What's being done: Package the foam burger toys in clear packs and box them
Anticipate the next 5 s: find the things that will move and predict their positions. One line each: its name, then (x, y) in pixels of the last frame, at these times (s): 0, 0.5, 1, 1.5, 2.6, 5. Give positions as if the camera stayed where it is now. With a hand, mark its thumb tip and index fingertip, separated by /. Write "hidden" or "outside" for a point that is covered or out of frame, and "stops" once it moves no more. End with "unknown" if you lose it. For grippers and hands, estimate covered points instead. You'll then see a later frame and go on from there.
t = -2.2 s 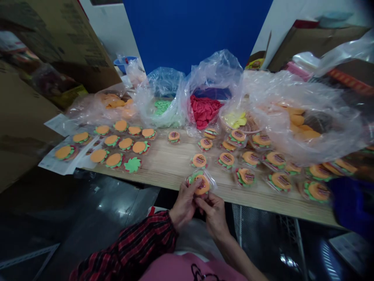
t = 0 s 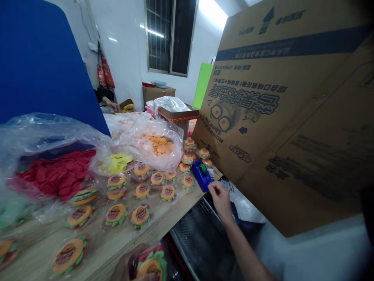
foam burger in clear pack: hidden hidden (134, 256) (107, 256) outside hidden
right hand: (209, 185)/(206, 189) (208, 178)/(209, 179) (212, 185)/(212, 189) (140, 250)/(143, 254) outside unknown

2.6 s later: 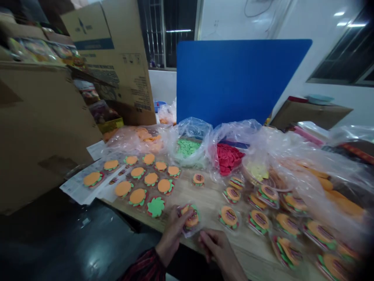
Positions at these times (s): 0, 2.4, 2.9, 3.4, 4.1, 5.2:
foam burger in clear pack: (189, 218) hidden (199, 196) stops
foam burger in clear pack: (149, 159) hidden (150, 158) (162, 189) (208, 221) (249, 255)
right hand: (202, 232)/(203, 248) (136, 161)/(143, 151) (133, 156)/(143, 150) (151, 165)/(159, 172) (229, 233)/(211, 219) (264, 241)/(265, 253)

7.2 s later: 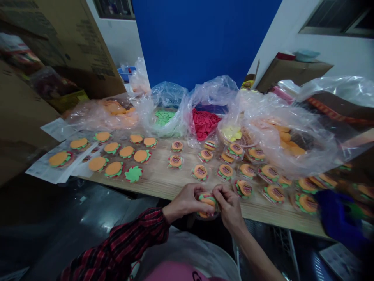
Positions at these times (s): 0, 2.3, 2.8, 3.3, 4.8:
foam burger in clear pack: (207, 204) hidden (229, 202) (217, 184) hidden
right hand: (213, 189)/(215, 196) outside/(372, 236) outside/(372, 248) (272, 211)/(271, 214) (145, 183)/(148, 183)

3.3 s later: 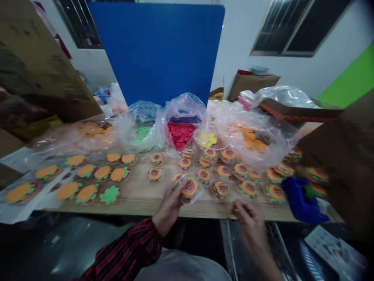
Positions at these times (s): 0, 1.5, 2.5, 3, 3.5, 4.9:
foam burger in clear pack: (114, 158) (114, 158) (114, 158) (114, 158) (112, 155) (148, 191)
left hand: (188, 181)/(189, 180) (122, 205)/(125, 206) unknown
right hand: (240, 206)/(241, 209) (117, 202)/(122, 201) (98, 153)/(97, 154) (100, 153)/(104, 149) (100, 146)/(104, 147) (159, 191)/(140, 187)

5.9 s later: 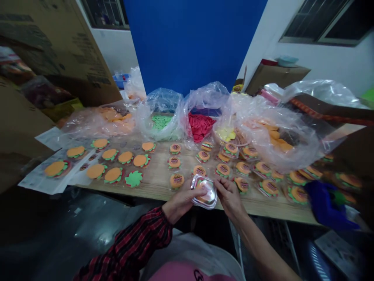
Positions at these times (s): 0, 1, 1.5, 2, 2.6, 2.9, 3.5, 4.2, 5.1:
foam burger in clear pack: (204, 191) (209, 195) (209, 198) (210, 200) (211, 211) (211, 211) (209, 208) (212, 224) (216, 222)
left hand: (209, 192)/(209, 183) (215, 205)/(214, 193) (218, 208)/(213, 191) (221, 217)/(215, 192) (222, 226)/(222, 210) (219, 224)/(218, 204) (218, 211)/(218, 202) (223, 231)/(221, 219) (221, 229)/(218, 218)
right hand: (213, 180)/(214, 187) (218, 185)/(218, 188) (218, 188)/(218, 190) (220, 199)/(218, 194) (214, 205)/(209, 201) (218, 202)/(216, 206) (218, 196)/(216, 199) (207, 203)/(210, 209) (211, 202)/(215, 208)

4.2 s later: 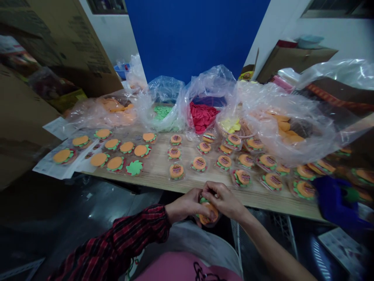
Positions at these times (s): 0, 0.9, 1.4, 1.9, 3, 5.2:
foam burger in clear pack: (208, 213) (212, 211) (212, 217) (213, 197) (216, 209) hidden
left hand: (218, 220)/(217, 208) (215, 218)/(214, 207) (215, 222)/(216, 212) (222, 205)/(219, 188) unknown
right hand: (203, 193)/(206, 199) (208, 192)/(211, 197) (212, 196)/(215, 203) (223, 184)/(223, 189) (216, 223)/(211, 196) outside

